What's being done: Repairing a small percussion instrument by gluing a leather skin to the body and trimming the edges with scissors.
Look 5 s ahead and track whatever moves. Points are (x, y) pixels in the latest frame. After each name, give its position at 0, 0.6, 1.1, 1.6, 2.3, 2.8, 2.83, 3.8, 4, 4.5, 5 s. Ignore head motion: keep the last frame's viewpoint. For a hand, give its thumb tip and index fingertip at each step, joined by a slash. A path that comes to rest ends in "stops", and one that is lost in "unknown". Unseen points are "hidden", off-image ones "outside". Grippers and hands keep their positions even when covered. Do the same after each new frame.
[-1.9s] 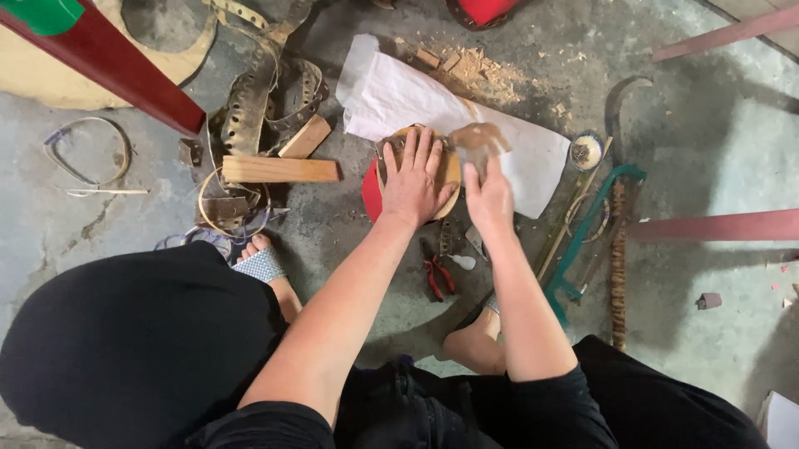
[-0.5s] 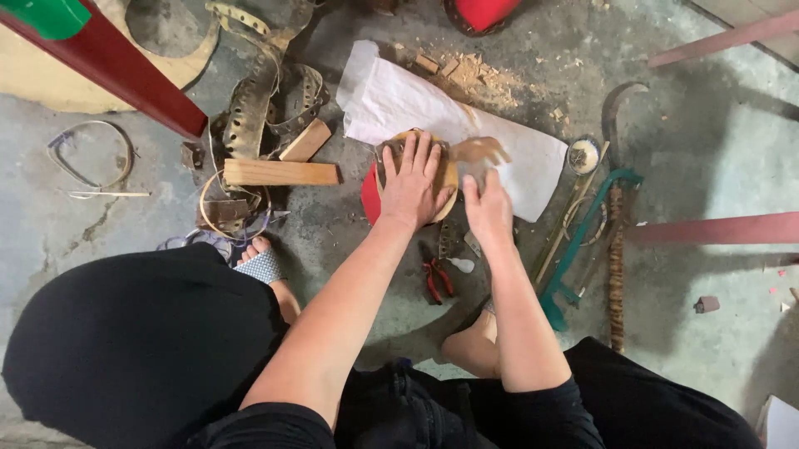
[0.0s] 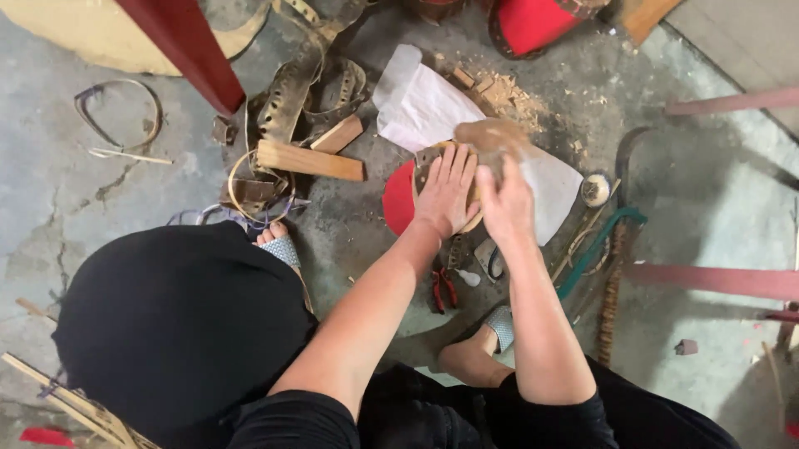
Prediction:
claw hammer with wooden handle: (492, 145) (443, 140) (435, 149) (430, 153) (441, 138) (434, 144) (436, 143) (543, 277) (537, 270) (539, 280) (506, 260)
left hand: (480, 204)/(472, 159) (472, 195)/(467, 166) (468, 188)/(467, 168) (472, 195)/(470, 170) (476, 206)/(468, 168) (468, 194)/(464, 164) (467, 195)/(463, 164) (482, 196)/(490, 148) (496, 171)/(503, 130) (474, 192)/(471, 138) (522, 187)/(493, 177)
right hand: (476, 170)/(496, 160) (430, 167)/(450, 158) (428, 171)/(447, 161) (423, 176)/(442, 158) (428, 161)/(449, 145) (426, 168)/(447, 159) (428, 164)/(449, 155) (598, 198)/(588, 205) (582, 196)/(577, 206) (589, 221)/(581, 231) (559, 241)/(558, 246)

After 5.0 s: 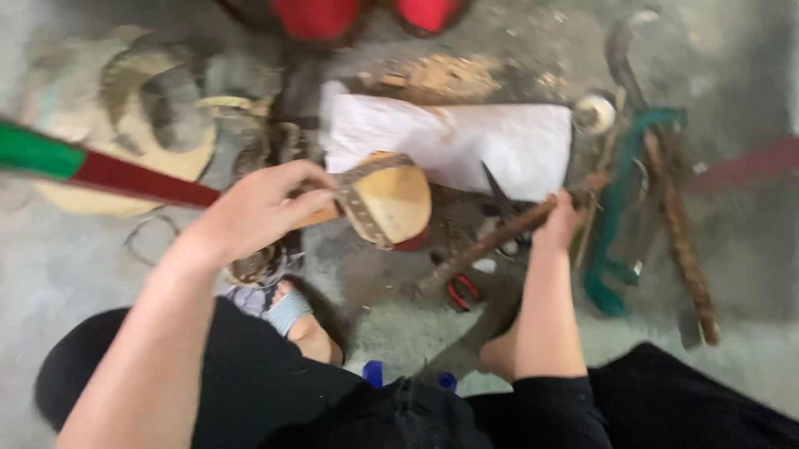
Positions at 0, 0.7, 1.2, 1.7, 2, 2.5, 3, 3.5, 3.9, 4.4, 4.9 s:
claw hammer with wooden handle: (512, 232) (526, 139) (558, 201) (538, 195) (540, 196) (521, 253) stops
short perforated brown leather strip: (449, 239) (449, 239) (449, 239) (449, 239) (449, 239) (449, 239) (449, 239) (460, 224) (465, 166) (351, 241) (325, 211)
left hand: (337, 195)/(339, 190) (334, 172)/(333, 169) (289, 197)/(273, 211) (238, 231)/(233, 242) (228, 260)/(219, 274) (281, 295)/(284, 243) unknown
right hand: (560, 190)/(563, 195) (521, 160)/(543, 139) (551, 209)/(564, 198) (534, 207)/(543, 200) (535, 210)/(545, 205) (393, 169)/(404, 146) (458, 180)/(462, 166) (466, 230)/(469, 232) (471, 172)/(472, 149) (379, 226)/(356, 226) (351, 219)/(355, 204)

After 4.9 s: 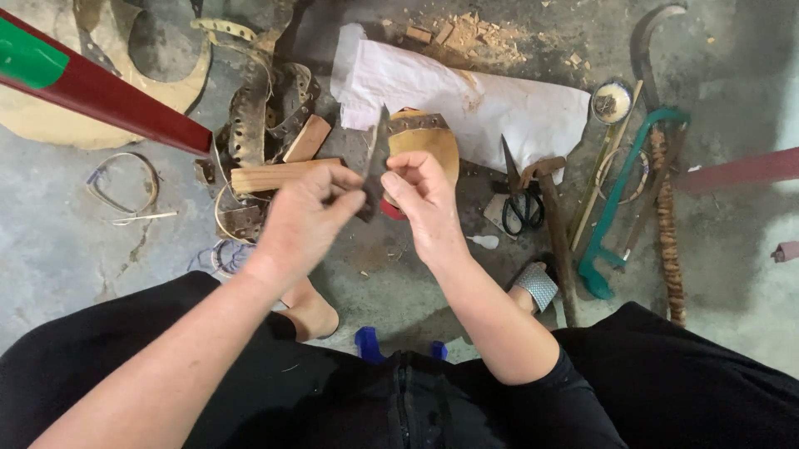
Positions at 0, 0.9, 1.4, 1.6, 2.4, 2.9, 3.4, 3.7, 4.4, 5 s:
short perforated brown leather strip: (375, 162) (446, 149) stops
left hand: (366, 197)/(367, 186) (379, 208)/(385, 196) (377, 204)/(383, 193) (376, 200)/(383, 187) (349, 211)/(356, 183) (304, 298)/(327, 235) (304, 298)/(318, 233) (324, 240)/(331, 184) (456, 179)/(454, 127) (445, 185)/(450, 135)
right hand: (389, 176)/(393, 160) (449, 156)/(454, 139) (448, 155)/(454, 139) (444, 156)/(453, 140) (522, 166)/(521, 169) (477, 238)/(487, 226) (489, 245)/(494, 235) (496, 173)/(497, 173) (463, 131)/(461, 126) (460, 141)/(453, 125)

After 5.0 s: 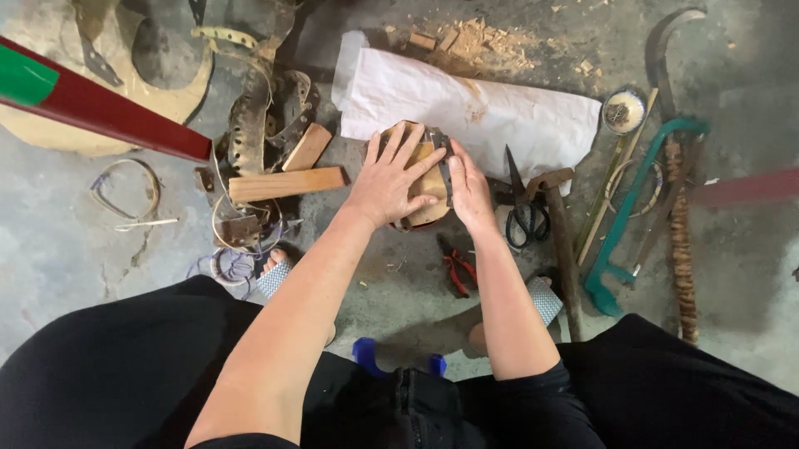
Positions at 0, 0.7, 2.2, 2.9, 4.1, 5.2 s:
short perforated brown leather strip: (444, 165) (445, 166) (446, 160) (459, 161) (492, 147) (409, 137)
left hand: (441, 202)/(447, 151) (441, 199)/(444, 147) (441, 199)/(446, 146) (435, 165)/(426, 114) (369, 152)/(367, 148) (328, 136)/(334, 135)
right hand: (456, 159)/(451, 141) (459, 162)/(444, 162) (435, 174)/(452, 139) (452, 172)/(464, 152) (503, 153)/(508, 138) (423, 153)/(423, 120)

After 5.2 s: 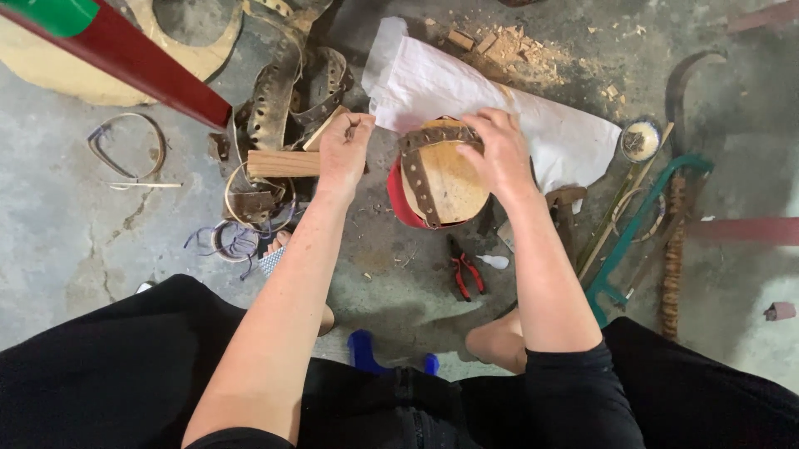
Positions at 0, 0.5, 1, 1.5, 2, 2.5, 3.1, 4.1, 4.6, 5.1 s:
left hand: (367, 120)/(371, 120) (352, 127)/(359, 121) (386, 138)/(392, 128) (399, 141)/(404, 130) (404, 130)/(409, 117) (400, 141)/(400, 125) (405, 150)/(401, 133) (379, 130)/(382, 115) outside (421, 265)/(411, 234)
right hand: (457, 151)/(463, 119) (471, 143)/(476, 124) (470, 143)/(473, 124) (470, 142)/(472, 122) (472, 139)/(472, 120) (470, 139)/(471, 121) (470, 140)/(470, 123) (485, 137)/(493, 111) (577, 106)/(583, 80) (580, 113)/(579, 94)

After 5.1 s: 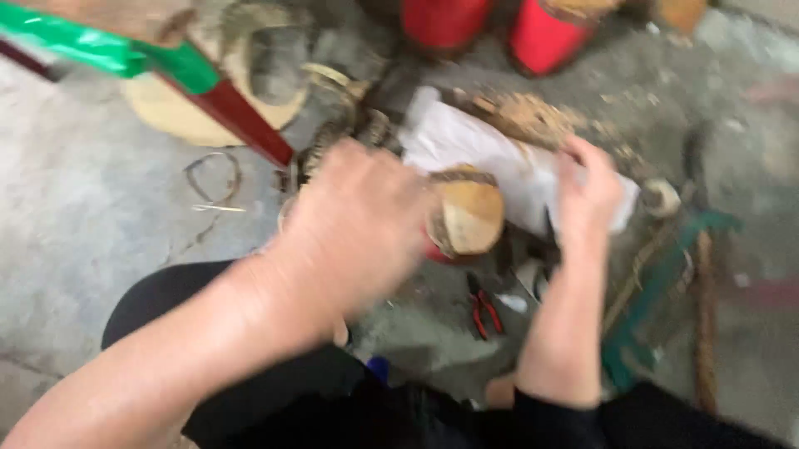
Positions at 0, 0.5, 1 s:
left hand: (411, 243)/(406, 222) (111, 231)/(112, 167) (277, 305)/(295, 303)
right hand: (568, 156)/(566, 142) (406, 201)/(407, 205) (381, 282)/(387, 274)

